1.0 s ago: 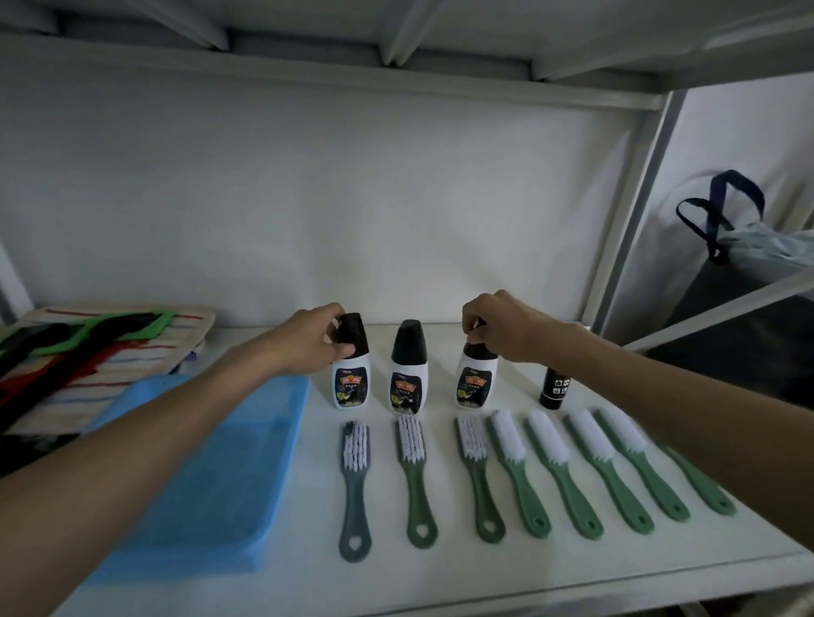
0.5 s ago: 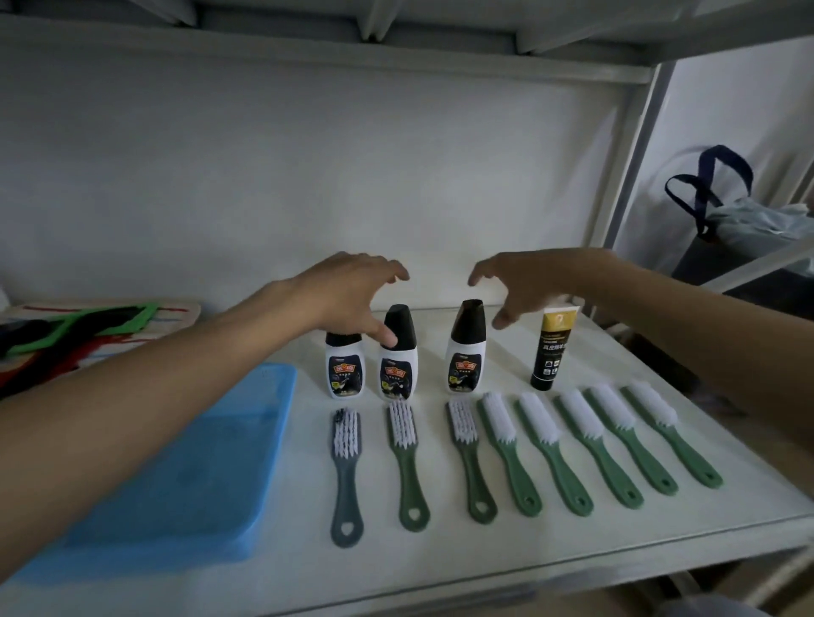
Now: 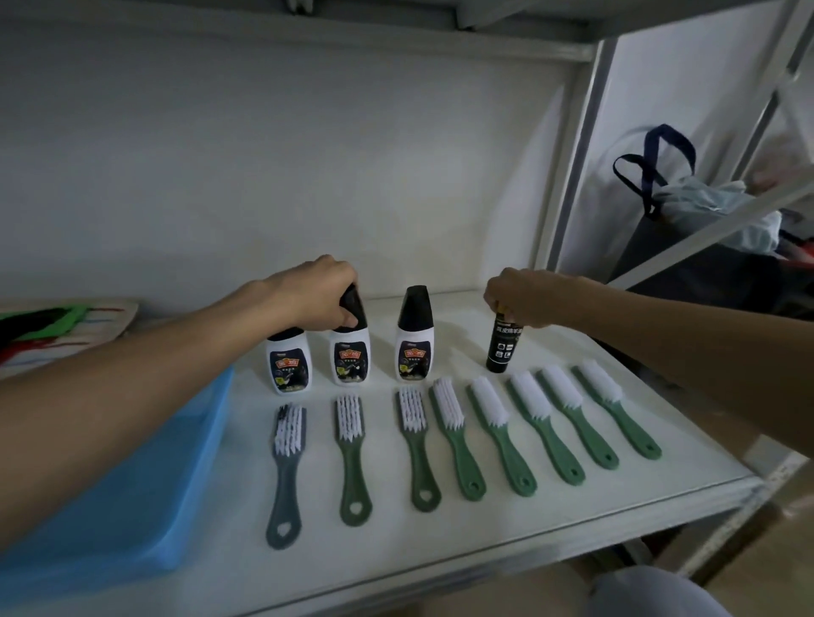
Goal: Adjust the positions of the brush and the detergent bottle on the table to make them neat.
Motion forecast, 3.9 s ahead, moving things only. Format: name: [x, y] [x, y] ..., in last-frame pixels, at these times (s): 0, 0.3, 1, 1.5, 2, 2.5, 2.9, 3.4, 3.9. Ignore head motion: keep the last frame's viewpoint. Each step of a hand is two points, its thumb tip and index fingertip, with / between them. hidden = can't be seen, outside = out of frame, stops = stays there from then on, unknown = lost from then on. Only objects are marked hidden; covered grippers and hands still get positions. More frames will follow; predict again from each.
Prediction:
white bottle with black cap: [415, 336] [415, 336] [417, 333] [432, 329] stops
black and yellow tube: [506, 333] [497, 331] [483, 332] stops
dark green brush with white bristles: [418, 448] [418, 448] [418, 448] [418, 448] [418, 448] [418, 448] [408, 441] [396, 449] [398, 462]
left hand: [353, 319]/[349, 300] [358, 321]/[355, 293] [434, 315]/[420, 295] [451, 311]/[438, 288] [370, 309]/[359, 266] [247, 451]/[252, 443] [391, 502]/[381, 428] [382, 508]/[367, 445] [378, 534]/[362, 455]
right hand: [513, 304]/[500, 305] [501, 303]/[488, 306] [483, 314]/[471, 301] [483, 309]/[465, 291] [517, 353]/[486, 264] [531, 428]/[516, 393] [401, 515]/[397, 480] [404, 510]/[391, 460] [437, 500]/[440, 467]

